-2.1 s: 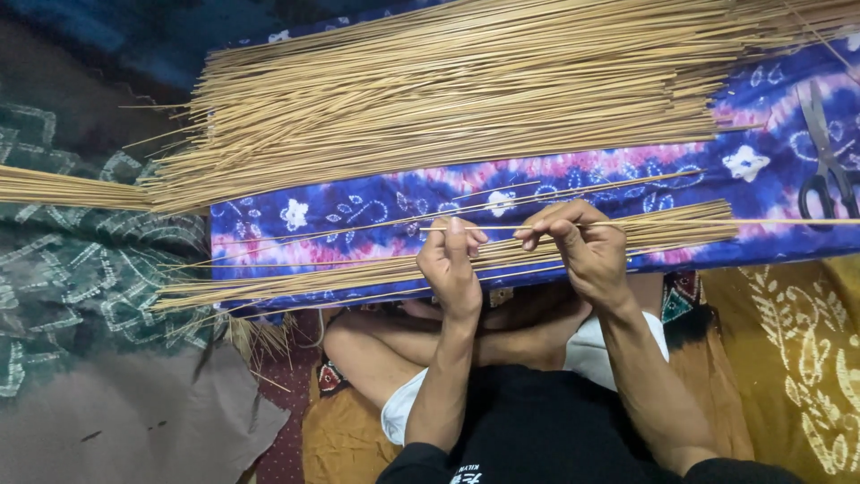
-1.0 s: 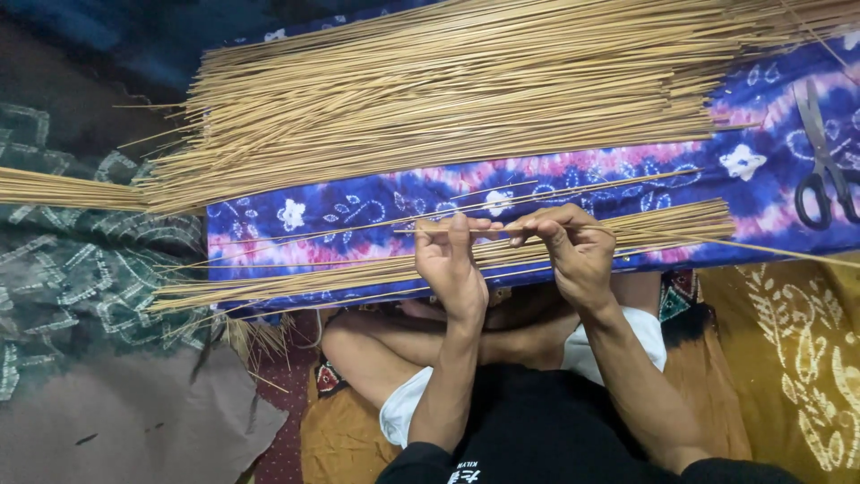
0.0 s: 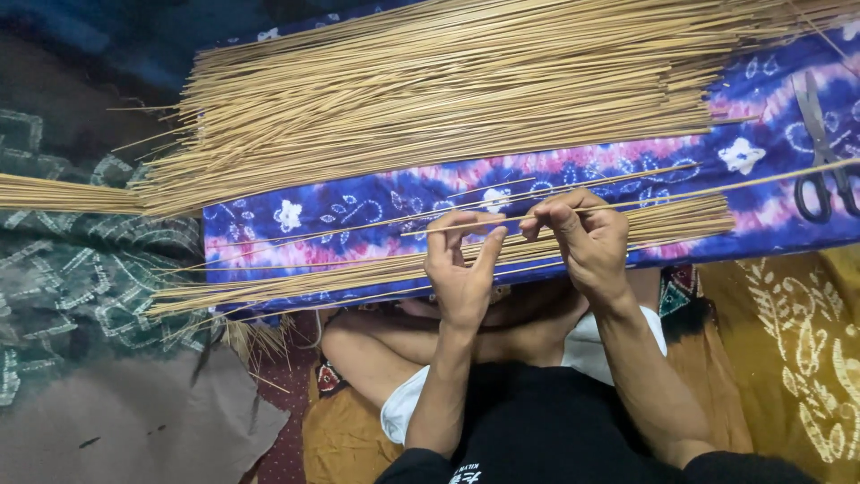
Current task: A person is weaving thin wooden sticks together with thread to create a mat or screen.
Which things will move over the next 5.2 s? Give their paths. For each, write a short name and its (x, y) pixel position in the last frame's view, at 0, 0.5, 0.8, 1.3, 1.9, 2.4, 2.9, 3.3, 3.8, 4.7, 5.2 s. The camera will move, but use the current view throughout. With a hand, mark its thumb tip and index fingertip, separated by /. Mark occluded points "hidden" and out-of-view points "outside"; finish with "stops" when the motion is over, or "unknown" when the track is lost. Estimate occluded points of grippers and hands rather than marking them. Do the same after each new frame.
thin wooden stick: (629, 202) (637, 201) (640, 178) (624, 201) (624, 205) (592, 208) (569, 206) (560, 209) (559, 213) (558, 217) (556, 221)
left hand: (508, 229)/(476, 217) (480, 229)/(486, 232) (497, 229)/(505, 232) (480, 227)/(455, 223) (471, 225)/(449, 229) (462, 225)/(444, 215) (470, 226)/(449, 217) (472, 223)/(447, 214) (462, 227)/(443, 225) (441, 227)/(429, 236) (437, 231)/(426, 238)
right hand: (554, 206)/(539, 215) (499, 237)/(502, 227) (518, 207)/(522, 239) (541, 212)/(527, 215) (555, 205)/(542, 215) (544, 202)/(546, 177) (532, 207)/(554, 156) (525, 208)/(531, 178) (519, 217)/(511, 214) (528, 222)/(515, 224) (511, 244)/(514, 209)

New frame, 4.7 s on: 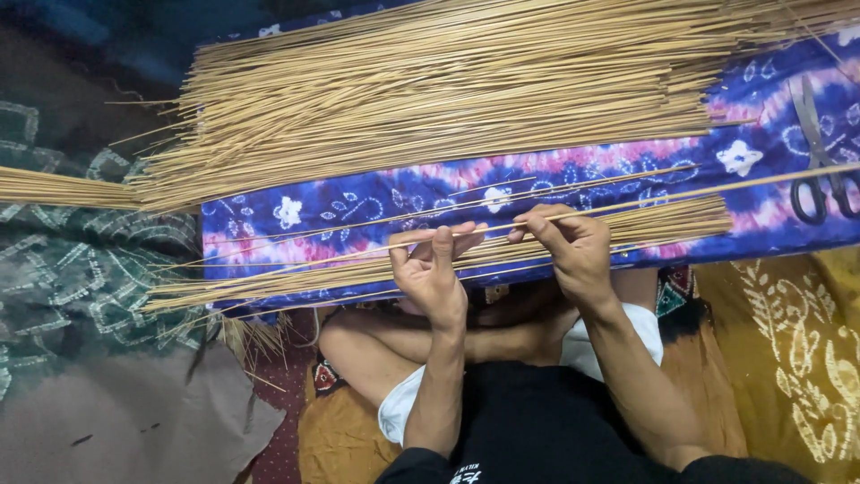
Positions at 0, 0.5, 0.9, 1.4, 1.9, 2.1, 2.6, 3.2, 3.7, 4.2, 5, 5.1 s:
thin wooden stick: (559, 216) (557, 221) (554, 215) (551, 216) (551, 215) (550, 215) (544, 214) (538, 221) (526, 217) (507, 221) (484, 230) (485, 228)
left hand: (442, 226)/(429, 235) (438, 230)/(427, 237) (488, 231)/(453, 226) (459, 228)/(455, 223) (457, 237)/(453, 223) (483, 231)/(465, 232) (466, 228)/(474, 221) (467, 229)/(480, 224) (471, 226)/(453, 221) (474, 226)/(447, 220) (466, 223)/(452, 230) (455, 222)/(444, 229)
right hand: (529, 221)/(516, 223) (512, 243)/(515, 208) (556, 200)/(540, 216) (556, 197)/(538, 215) (571, 193)/(551, 213) (577, 192)/(558, 214) (574, 192)/(556, 211) (547, 208)/(551, 173) (546, 204)/(546, 172) (544, 206)/(544, 174) (545, 217)/(535, 221) (532, 229)/(528, 223)

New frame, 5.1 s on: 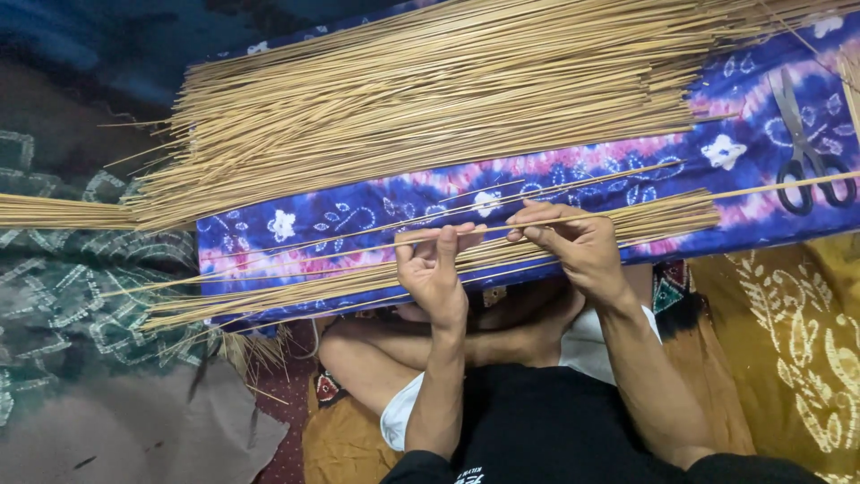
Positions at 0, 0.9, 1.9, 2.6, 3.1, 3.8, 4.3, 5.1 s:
thin wooden stick: (477, 231) (453, 236) (398, 250) (365, 248) (344, 250) (328, 254) (323, 256) (323, 276)
left hand: (448, 227)/(437, 234) (461, 231)/(458, 221) (466, 230)/(448, 224) (478, 226)/(450, 219) (495, 219)/(465, 210) (477, 221)/(458, 223) (467, 222)/(447, 225) (475, 230)/(456, 236)
right hand: (523, 231)/(519, 226) (550, 207)/(536, 215) (546, 204)/(545, 192) (563, 195)/(553, 185) (579, 192)/(573, 209) (556, 228)/(558, 216) (567, 229)/(567, 204) (563, 221)/(553, 231)

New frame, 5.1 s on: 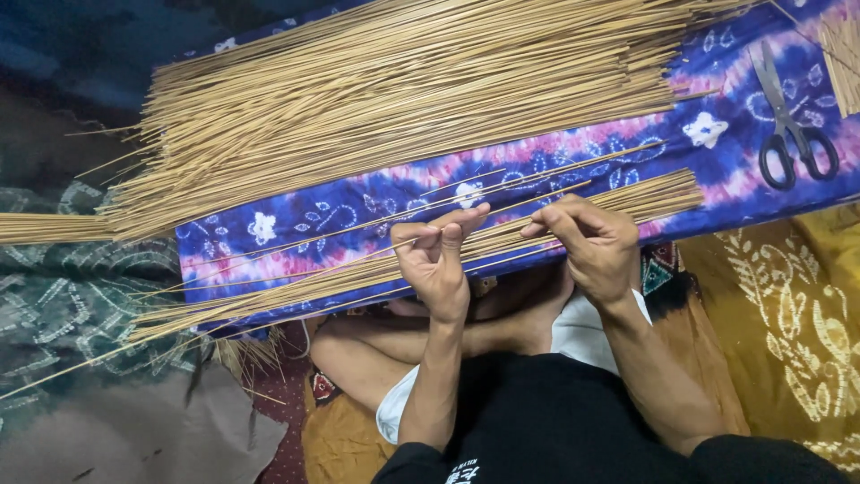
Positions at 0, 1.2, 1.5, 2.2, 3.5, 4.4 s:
left hand: (451, 225)/(433, 232) (471, 229)/(452, 233) (454, 227)/(438, 232) (444, 226)/(428, 231) (441, 228)/(424, 233) (444, 232)/(427, 238)
right hand: (540, 210)/(530, 221) (570, 185)/(566, 223) (617, 207)/(548, 217) (538, 224)/(538, 198) (571, 201)/(547, 204) (570, 208)/(547, 206)

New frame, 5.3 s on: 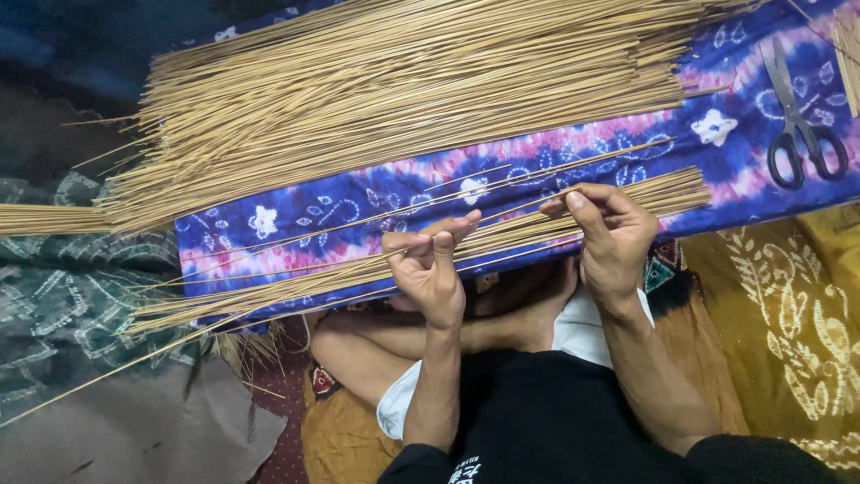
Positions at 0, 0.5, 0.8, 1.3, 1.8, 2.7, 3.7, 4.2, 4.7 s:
thin wooden stick: (296, 293) (295, 313) (295, 306) (296, 301) (296, 314) (295, 292) (293, 290) (296, 303) (296, 278)
left hand: (443, 234)/(424, 241) (461, 237)/(439, 248) (455, 237)/(436, 246) (449, 235)/(432, 245) (461, 239)/(441, 250) (446, 236)/(430, 245) (450, 231)/(433, 239) (458, 232)/(440, 242) (451, 225)/(435, 232)
right hand: (568, 196)/(566, 192) (580, 195)/(579, 203) (570, 204)/(572, 212) (575, 194)/(575, 189) (577, 191)/(575, 197) (562, 213)/(566, 215) (519, 222)/(517, 215) (523, 206)/(514, 219) (502, 233)/(502, 246)

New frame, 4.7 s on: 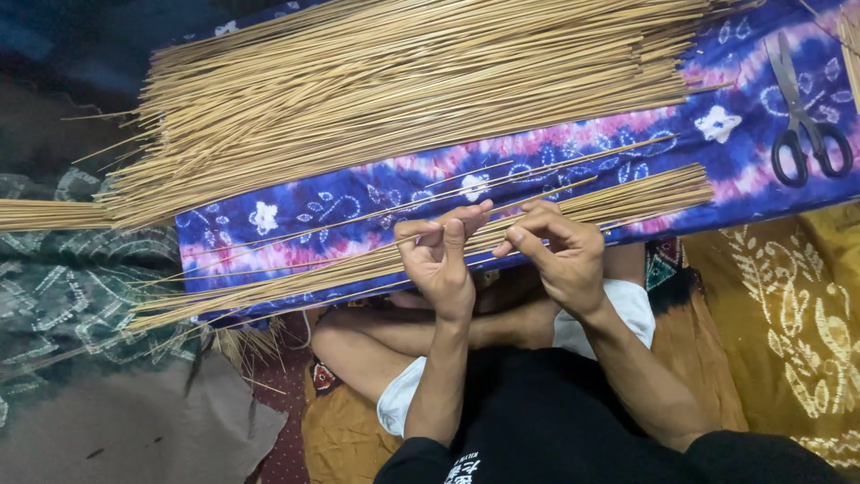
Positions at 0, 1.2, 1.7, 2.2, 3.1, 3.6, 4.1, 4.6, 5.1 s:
thin wooden stick: (298, 276) (275, 249) (325, 257) (411, 204) (400, 215) stops
thin wooden stick: hidden hidden hidden hidden hidden hidden (563, 100) (613, 153) (606, 171)
left hand: (453, 222)/(437, 230) (429, 225)/(439, 217) (462, 225)/(475, 235) (389, 205)/(391, 199) (401, 182)/(391, 182) (408, 157)/(399, 152) (366, 138)/(369, 127) (405, 206)/(438, 198) (415, 219)/(440, 216)
right hand: (505, 230)/(504, 243) (539, 225)/(534, 196) (522, 204)/(528, 198) (603, 142)/(607, 136) (561, 123)/(575, 112) (502, 84)/(502, 80) (528, 82)/(534, 77) (590, 145)/(571, 161) (546, 173)/(536, 190)

